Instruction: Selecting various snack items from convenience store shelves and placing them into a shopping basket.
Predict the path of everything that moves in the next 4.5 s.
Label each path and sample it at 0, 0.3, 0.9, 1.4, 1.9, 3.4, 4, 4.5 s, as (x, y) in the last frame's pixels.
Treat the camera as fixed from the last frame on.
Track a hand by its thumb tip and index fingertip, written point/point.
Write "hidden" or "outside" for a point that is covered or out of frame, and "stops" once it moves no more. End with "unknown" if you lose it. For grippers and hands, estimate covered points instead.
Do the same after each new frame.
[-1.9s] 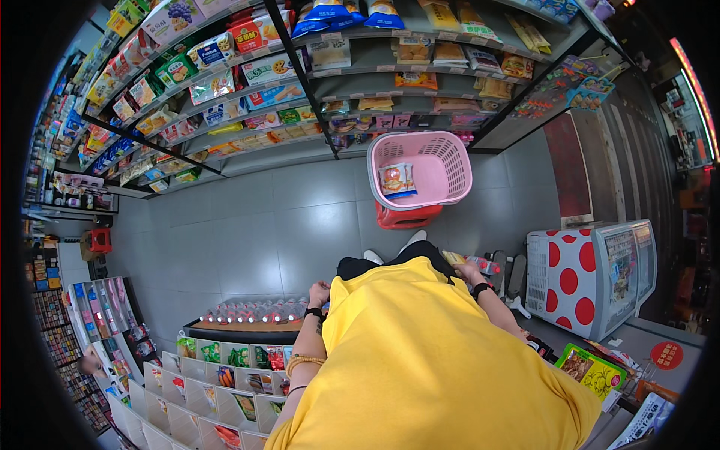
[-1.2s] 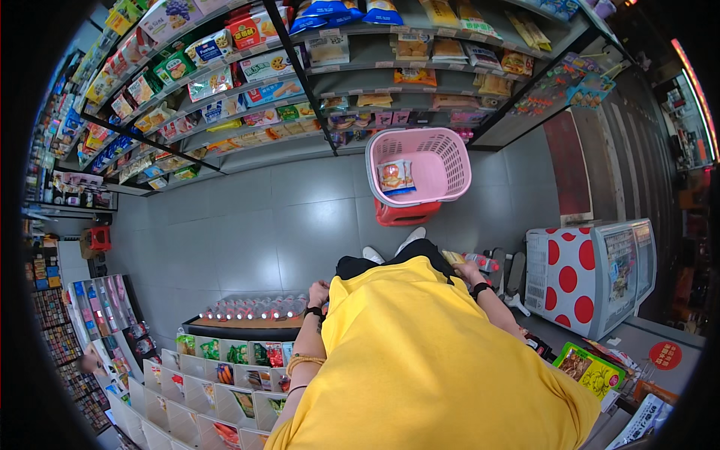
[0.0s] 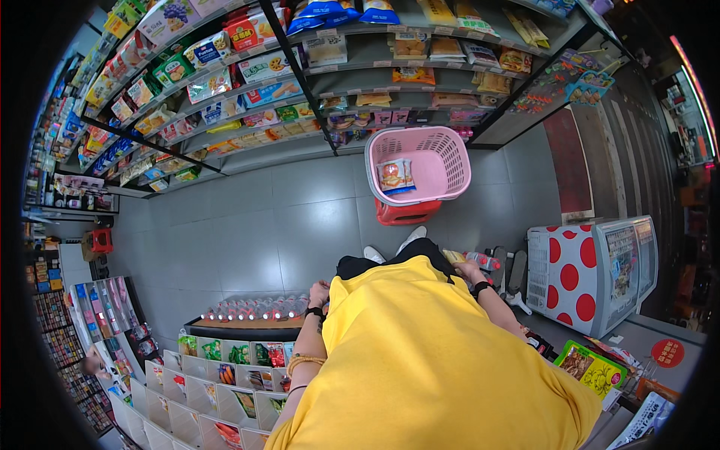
yellow snack packet: (453, 258) (453, 258) (454, 258) (455, 258) (459, 260) (462, 235) (456, 266) (486, 182)
left hand: (335, 287)/(328, 287) (334, 286)/(328, 286) (335, 286)/(328, 286) (335, 287)/(328, 287) (334, 292)/(331, 291) (351, 317)/(347, 319) (334, 253)/(331, 259) (359, 176)/(351, 186)
right hand: (451, 265)/(458, 268) (452, 266)/(459, 269) (452, 267)/(459, 268) (452, 267)/(459, 269) (459, 269)/(465, 271) (463, 242)/(470, 239) (449, 270)/(456, 270) (485, 187)/(484, 191)

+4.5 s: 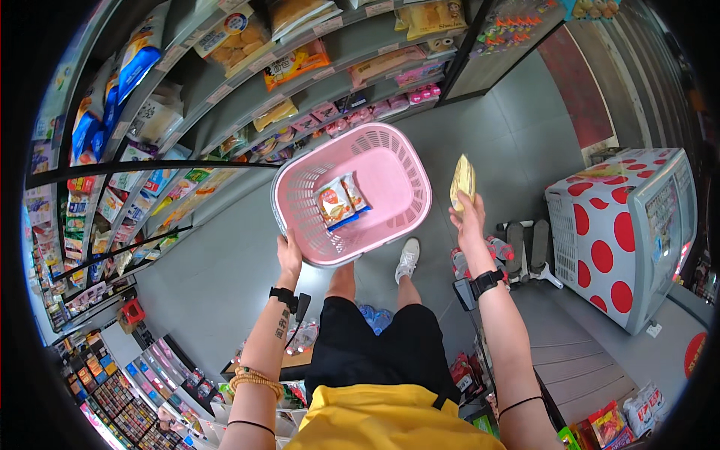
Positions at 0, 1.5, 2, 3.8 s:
yellow snack packet: (462, 182) (444, 162) stops
right hand: (460, 195)/(463, 194) (437, 170)/(455, 174) (435, 169)/(453, 173) (428, 167)/(448, 174)

